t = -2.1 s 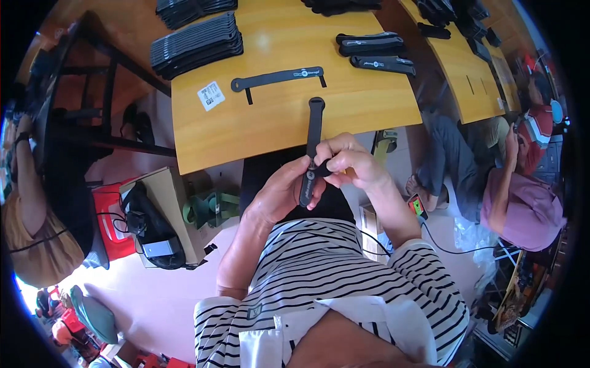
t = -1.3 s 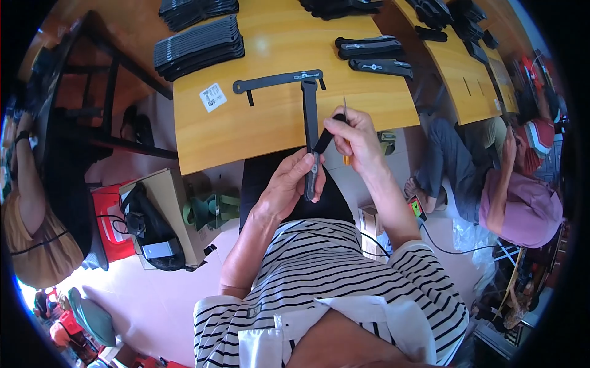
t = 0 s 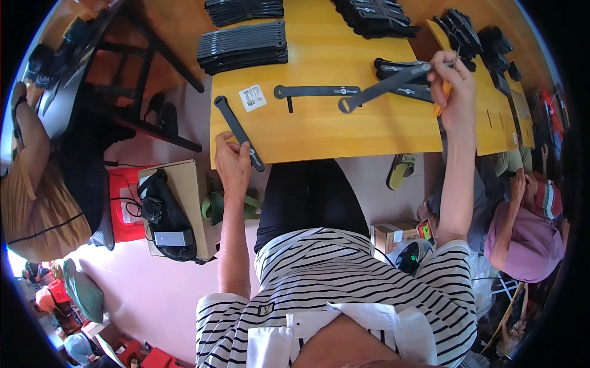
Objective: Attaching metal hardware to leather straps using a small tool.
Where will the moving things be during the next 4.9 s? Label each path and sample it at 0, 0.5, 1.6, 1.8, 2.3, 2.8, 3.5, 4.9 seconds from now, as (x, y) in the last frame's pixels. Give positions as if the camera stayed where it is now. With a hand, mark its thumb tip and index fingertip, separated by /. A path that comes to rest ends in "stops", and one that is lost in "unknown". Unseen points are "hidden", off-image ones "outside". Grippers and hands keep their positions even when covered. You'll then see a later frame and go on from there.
black strap with white logo: (385, 86) (342, 164) (319, 98) stops
small yellow-handled screwdriver: (447, 85) (392, 148) (380, 101) (378, 99) stops
left hand: (246, 142)/(233, 135) (341, 185)/(339, 165) (272, 101)/(272, 100) (274, 98)/(273, 98) stops
right hand: (441, 64)/(434, 61) (371, 160)/(367, 147) (362, 97)/(362, 100) stops

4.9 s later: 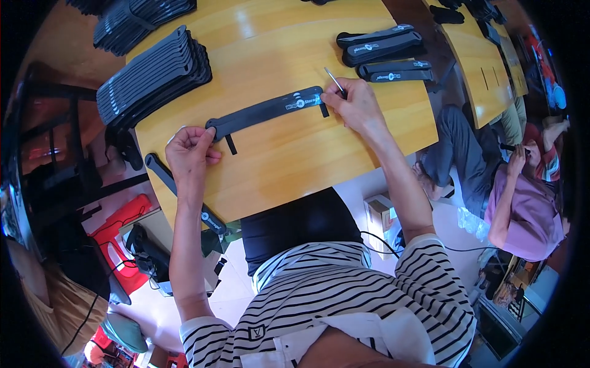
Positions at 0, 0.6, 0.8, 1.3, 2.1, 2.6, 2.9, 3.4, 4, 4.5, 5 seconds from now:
black strap bundle with white logo: (171, 184) (171, 184) (171, 184) (171, 184) (171, 184) (171, 184) (171, 184) (171, 184) (171, 184) (188, 185) (231, 212)
small yellow-handled screwdriver: (343, 93) (340, 93) (338, 93) (336, 86) (303, 111) (305, 111) (308, 112) (290, 123) (342, 103) (328, 169) (307, 246)
left hand: (211, 128)/(209, 132) (210, 128)/(208, 133) (211, 128)/(208, 134) (210, 123)/(200, 123) (304, 136)/(284, 96) (297, 137)/(269, 97) (270, 138)/(231, 106) unknown
right hand: (326, 96)/(330, 101) (325, 96)/(329, 100) (325, 96)/(330, 99) (322, 92)/(329, 94) (307, 116)/(304, 95) (307, 117)/(306, 96) (306, 115)/(307, 96) (287, 124)/(290, 96) (345, 110)/(346, 103) (343, 116)/(341, 107) (274, 238)/(274, 219)

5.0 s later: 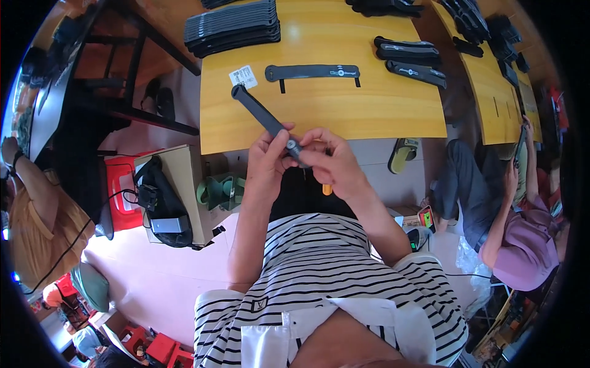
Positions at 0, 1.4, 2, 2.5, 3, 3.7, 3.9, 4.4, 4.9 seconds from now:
black strap bundle with white logo: (271, 124) (252, 119) (253, 113) (252, 119) (259, 126) (245, 138) (239, 151) (245, 156) (264, 121)
small yellow-handled screwdriver: (327, 175) (346, 171) (354, 171) (335, 151) (346, 176) (344, 174) (337, 173) (340, 177) (346, 179)
left hand: (284, 132)/(285, 128) (301, 126)/(290, 119) (308, 127)/(297, 117) (307, 134)/(295, 117) (303, 135)/(296, 122) (312, 143)/(297, 125) (308, 145)/(292, 128) (312, 147)/(296, 131) (307, 150)/(301, 133)
right hand: (300, 158)/(304, 143) (333, 151)/(316, 127) (341, 148)/(321, 128) (332, 154)/(320, 131) (334, 157)/(317, 133) (332, 154)/(320, 130) (328, 155)/(316, 127) (332, 156)/(320, 133) (334, 165)/(332, 159)

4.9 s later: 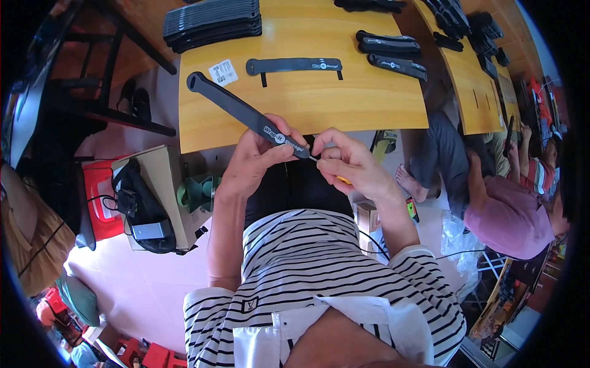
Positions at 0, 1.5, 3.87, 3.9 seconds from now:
black strap bundle with white logo: (247, 115) (259, 122) (307, 116) (312, 117)
small yellow-handled screwdriver: (334, 173) (315, 166) hidden hidden
left hand: (292, 145)/(285, 128) (283, 141)/(286, 135) (308, 160)/(300, 167) (310, 159)/(303, 168)
right hand: (320, 159)/(318, 153) (310, 163)/(298, 144) (311, 158)/(316, 154) (313, 153)/(318, 152)

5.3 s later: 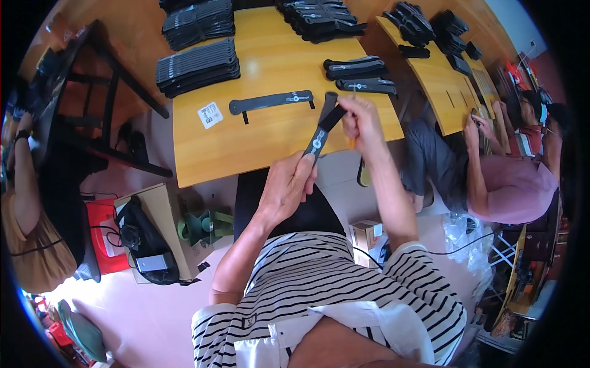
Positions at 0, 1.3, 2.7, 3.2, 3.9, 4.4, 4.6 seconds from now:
black strap bundle with white logo: (319, 138) (198, 133) stops
black strap with white logo: (334, 118) (342, 52) (279, 117) (275, 107) stops
small yellow-handled screwdriver: (353, 136) (409, 67) (340, 118) (332, 103) stops
left hand: (309, 154)/(310, 177) (191, 169)/(199, 189) (235, 123)/(235, 122) (233, 113)/(230, 115) stops
right hand: (342, 97)/(348, 112) (390, 40)/(383, 40) (321, 113)/(321, 111) (315, 103)/(317, 106) stops

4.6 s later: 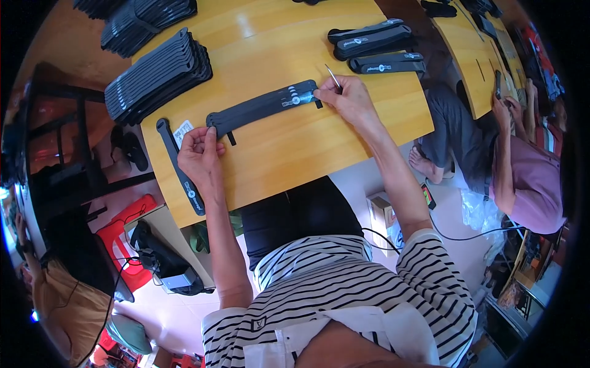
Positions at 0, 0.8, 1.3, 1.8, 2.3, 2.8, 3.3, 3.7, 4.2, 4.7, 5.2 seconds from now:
small yellow-handled screwdriver: (338, 88) (338, 86) (340, 86) (338, 86) (336, 86) (332, 85) (333, 78) (340, 77) (312, 101) (312, 97) (362, 123)
right hand: (317, 93)/(323, 97) (318, 91)/(324, 96) (317, 90)/(325, 95) (316, 90)/(324, 95) (316, 91)/(325, 97) (315, 91)/(323, 95) (315, 85)/(324, 88) (321, 82)/(322, 82) (312, 103)/(310, 87) (314, 102)/(312, 87) (348, 122)/(346, 108)

